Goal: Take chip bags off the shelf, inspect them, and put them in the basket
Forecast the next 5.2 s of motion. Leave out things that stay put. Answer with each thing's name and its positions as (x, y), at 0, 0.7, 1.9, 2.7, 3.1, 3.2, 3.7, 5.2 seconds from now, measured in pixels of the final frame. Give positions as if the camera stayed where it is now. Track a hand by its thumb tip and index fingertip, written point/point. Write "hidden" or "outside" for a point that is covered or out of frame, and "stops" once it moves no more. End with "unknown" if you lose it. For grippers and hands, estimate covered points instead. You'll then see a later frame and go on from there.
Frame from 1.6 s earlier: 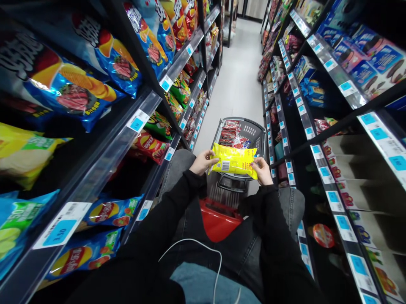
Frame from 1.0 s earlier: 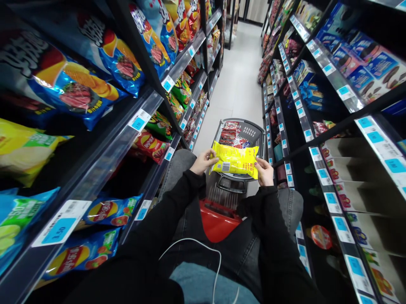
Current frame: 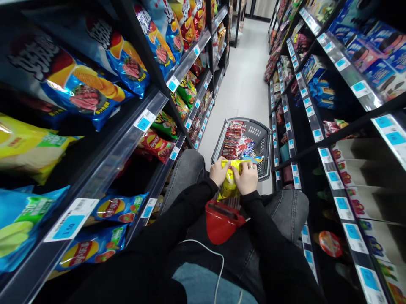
yellow Lay's chip bag: (231, 177) (237, 173) (234, 177) (237, 157) (241, 164) (238, 163) (233, 172) (225, 160)
left hand: (231, 163)/(229, 164) (236, 165)/(233, 168) (235, 177)/(233, 167) (223, 160)/(222, 146) (231, 169)/(238, 156) (237, 171)/(241, 161) (233, 165)/(236, 164) (213, 149)/(212, 152)
right hand: (234, 167)/(238, 167) (244, 165)/(240, 163) (235, 166)/(235, 169) (260, 162)/(259, 158) (253, 164)/(252, 161) (249, 165)/(247, 163) (242, 167)/(238, 165) (231, 170)/(232, 168)

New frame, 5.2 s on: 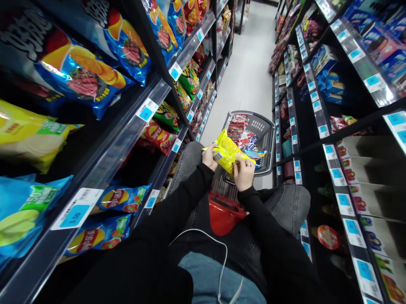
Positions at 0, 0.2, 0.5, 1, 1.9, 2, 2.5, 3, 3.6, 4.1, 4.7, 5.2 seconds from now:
yellow Lay's chip bag: (229, 154) (224, 155) (192, 183) (185, 193) (192, 190) (192, 191) (193, 191) (195, 188) (196, 193) (193, 192) (192, 189) (210, 188)
left hand: (217, 142)/(216, 144) (210, 146)/(207, 145) (175, 178)/(177, 171) (176, 197)/(169, 197) (171, 196)/(180, 194) (172, 196)/(180, 194) (169, 194)/(178, 191) (168, 198)/(177, 195) (160, 210)/(170, 207) (164, 198)/(163, 195) (157, 193)/(156, 199) (183, 198)/(178, 200)
right hand: (235, 163)/(236, 161) (233, 163)/(234, 164) (210, 175)/(210, 178) (199, 184)/(199, 187) (211, 188)/(212, 186) (211, 188)/(213, 187) (214, 195)/(216, 193) (219, 194)/(215, 197) (226, 204)/(217, 206) (219, 193)/(224, 194) (224, 188)/(229, 187) (239, 183)/(241, 180)

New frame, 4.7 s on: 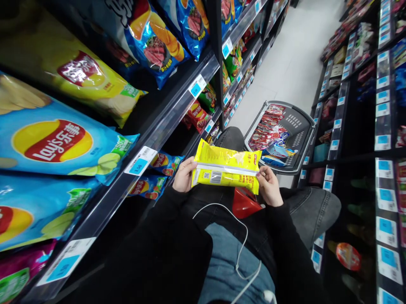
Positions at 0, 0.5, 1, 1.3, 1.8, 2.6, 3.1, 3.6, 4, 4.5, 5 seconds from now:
yellow Lay's chip bag: (226, 167) (242, 171) (257, 172) (255, 177) (270, 156) (269, 139) (256, 147) (255, 153) stops
yellow Lay's chip bag: (77, 70) (77, 70) (77, 70) (77, 70) (77, 70) (77, 70) (77, 70) (77, 70) (79, 77) (101, 70) (201, 119)
left hand: (197, 163)/(194, 168) (218, 173)/(212, 174) (223, 170)/(223, 171) (225, 172)/(229, 174) (241, 155)/(237, 151) (254, 146)/(252, 141) (274, 154)/(273, 155) (244, 117)/(246, 110) (131, 89)/(77, 89) (142, 93)/(96, 91) (183, 128)/(182, 119)
right hand: (256, 174)/(260, 175) (271, 173)/(272, 172) (281, 176)/(282, 175) (287, 179)/(288, 182) (300, 163)/(300, 164) (284, 140)/(280, 137) (260, 153)/(258, 150) (258, 157)/(258, 155) (258, 162)/(257, 164) (261, 163)/(260, 162) (259, 153)/(258, 152)

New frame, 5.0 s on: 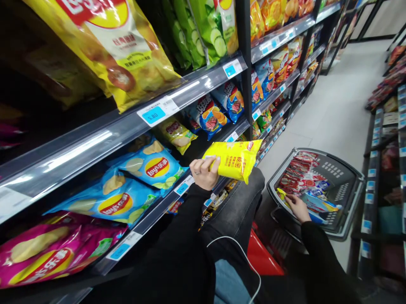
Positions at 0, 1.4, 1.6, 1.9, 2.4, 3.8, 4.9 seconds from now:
yellow Lay's chip bag: (231, 160) (273, 187) (267, 188) (255, 192) (242, 203) (246, 199) (247, 202)
left hand: (217, 165)/(217, 160) (254, 183)/(252, 178) (247, 184)/(245, 179) (236, 192)/(232, 189) (226, 199)/(222, 200) (243, 206)/(240, 198) (245, 201)/(240, 199)
right hand: (285, 196)/(285, 196) (293, 193)/(301, 184) (285, 195)/(290, 189) (273, 198)/(276, 195) (260, 207)/(260, 203) (255, 201)/(254, 203) (255, 204)/(259, 208)

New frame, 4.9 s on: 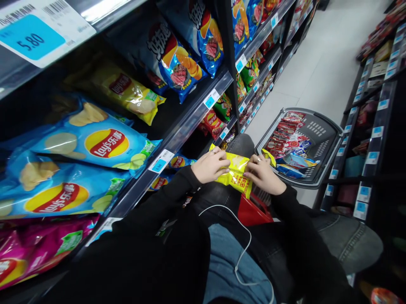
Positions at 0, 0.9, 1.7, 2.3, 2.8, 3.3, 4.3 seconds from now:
yellow Lay's chip bag: (233, 171) (234, 170) (261, 168) (260, 175) (255, 175) (234, 146) (223, 177)
left hand: (231, 171)/(226, 169) (241, 177)/(233, 177) (269, 170)/(261, 169) (270, 170)/(265, 172) (259, 171)/(257, 171) (213, 128)/(217, 125) (206, 181)/(203, 161)
right hand: (242, 172)/(246, 175) (247, 162)/(253, 177) (272, 151)/(275, 166) (271, 154)/(277, 168) (278, 149)/(275, 162) (285, 154)/(259, 151) (247, 174)/(245, 164)

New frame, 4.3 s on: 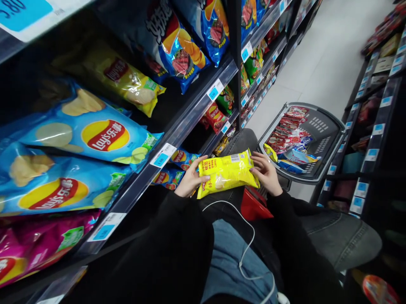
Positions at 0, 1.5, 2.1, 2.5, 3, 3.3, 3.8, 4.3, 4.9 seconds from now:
yellow Lay's chip bag: (228, 173) (231, 169) (237, 169) (239, 167) (242, 172) (242, 172) (238, 169) (236, 169) (234, 169)
left hand: (210, 177)/(206, 157) (209, 171)/(207, 161) (215, 170)/(215, 160) (218, 166)/(224, 159) (216, 165)/(220, 167) (218, 171)/(220, 169) (217, 168)/(217, 169) (220, 171)/(212, 172) (219, 167)/(212, 169)
right hand: (252, 170)/(250, 160) (258, 170)/(254, 167) (264, 161)/(264, 166) (265, 160)/(266, 165) (267, 162)/(268, 166) (265, 163)/(265, 168) (262, 168)/(261, 162) (262, 162)/(258, 162) (258, 164)/(253, 162)

